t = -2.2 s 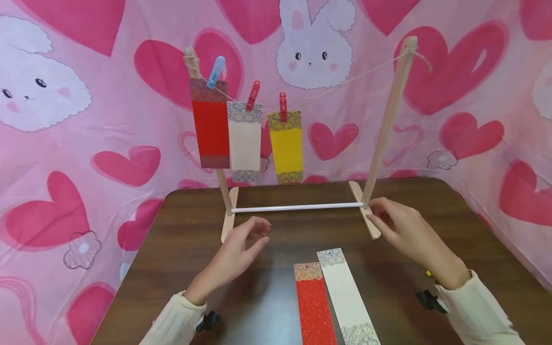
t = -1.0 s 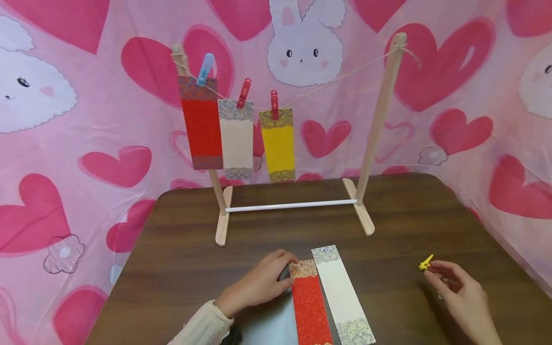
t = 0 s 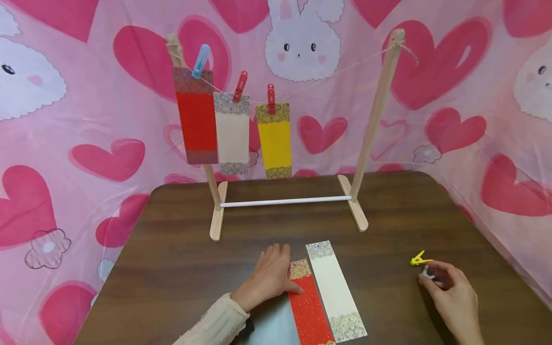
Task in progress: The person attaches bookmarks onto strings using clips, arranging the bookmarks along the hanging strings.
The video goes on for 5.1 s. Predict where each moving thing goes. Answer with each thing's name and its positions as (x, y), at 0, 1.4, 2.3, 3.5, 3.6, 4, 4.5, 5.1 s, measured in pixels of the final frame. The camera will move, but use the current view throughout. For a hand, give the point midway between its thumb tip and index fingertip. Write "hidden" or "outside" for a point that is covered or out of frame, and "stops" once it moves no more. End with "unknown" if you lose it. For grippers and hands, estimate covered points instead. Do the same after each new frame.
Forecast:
red bookmark with patterned ends: (309, 306) (302, 302) (303, 290) (295, 272) (295, 267) (297, 253) (295, 242) (303, 222)
gray clothespin: (429, 275) (437, 273) (443, 271) (429, 262) (428, 258) (417, 248) (411, 237) (416, 219)
left hand: (297, 278) (290, 270) (296, 252) (297, 242) (297, 238) (297, 221) (295, 212) (300, 191)
right hand: (427, 273) (443, 278) (450, 274) (434, 269) (435, 265) (425, 252) (419, 243) (425, 225)

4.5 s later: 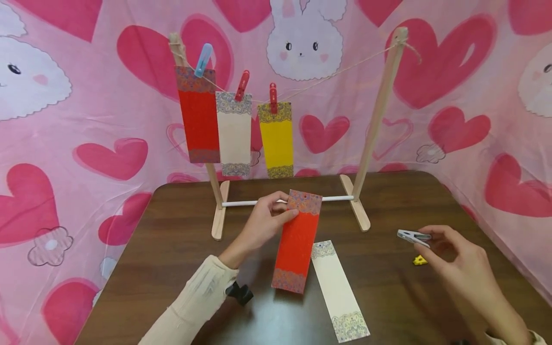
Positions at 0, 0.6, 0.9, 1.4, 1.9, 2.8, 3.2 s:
red bookmark with patterned ends: (297, 241) (304, 221) (309, 210) (314, 198) (316, 186) (318, 155) (321, 155)
gray clothespin: (414, 237) (418, 219) (419, 209) (425, 187) (417, 162) (357, 100) (332, 73)
left hand: (296, 211) (302, 190) (305, 178) (309, 166) (311, 154) (310, 124) (313, 124)
right hand: (422, 243) (428, 225) (430, 209) (434, 186) (427, 163) (369, 91) (338, 55)

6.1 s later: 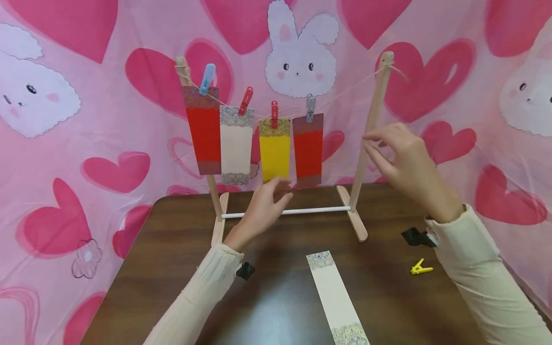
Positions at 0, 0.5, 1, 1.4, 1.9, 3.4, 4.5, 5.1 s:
cream bookmark with patterned ends: (336, 299) (336, 299) (336, 299) (336, 299) (336, 299) (351, 305) (348, 262) (346, 239)
yellow clothespin: (420, 268) (420, 268) (420, 268) (420, 268) (420, 268) (409, 268) (411, 254) (410, 224)
left hand: (293, 190) (296, 218) (307, 240) (325, 251) (323, 259) (331, 268) (330, 244) (331, 215)
right hand: (367, 144) (389, 197) (407, 227) (417, 243) (420, 256) (417, 266) (424, 261) (417, 228)

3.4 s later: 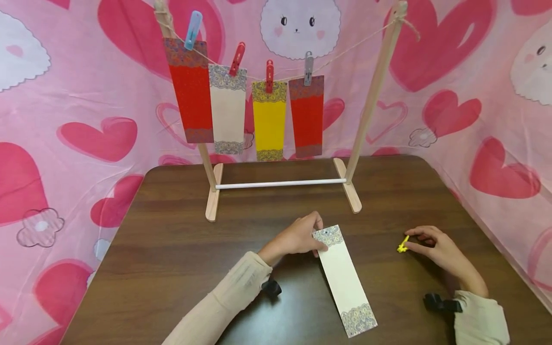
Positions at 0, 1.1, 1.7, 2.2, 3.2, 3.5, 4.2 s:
cream bookmark with patterned ends: (343, 279) (343, 239) (342, 216) (353, 191) (368, 135) (365, 121) (367, 100)
yellow clothespin: (404, 244) (407, 231) (410, 201) (427, 172) (421, 97) (412, 54) (380, 29)
left hand: (325, 243) (324, 220) (327, 191) (340, 166) (350, 111) (349, 92) (348, 72)
right hand: (409, 241) (416, 236) (414, 204) (425, 175) (415, 99) (412, 53) (380, 20)

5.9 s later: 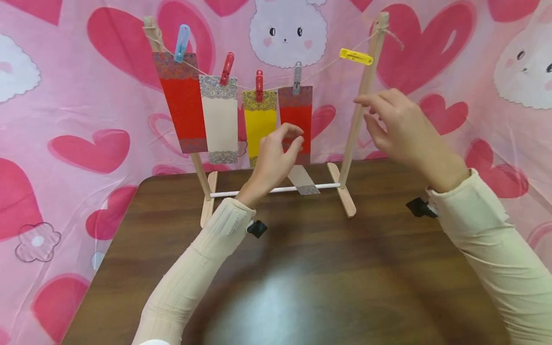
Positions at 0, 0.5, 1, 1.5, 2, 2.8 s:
cream bookmark with patterned ends: (299, 177) (299, 177) (262, 186) (271, 183) (273, 164) (313, 131)
yellow clothespin: (356, 58) (356, 58) (356, 58) (353, 70) (354, 75) (361, 53)
left hand: (303, 136) (285, 181) (273, 199) (263, 182) (283, 187) (300, 137)
right hand: (361, 108) (372, 138) (357, 54) (356, 79) (359, 83) (369, 52)

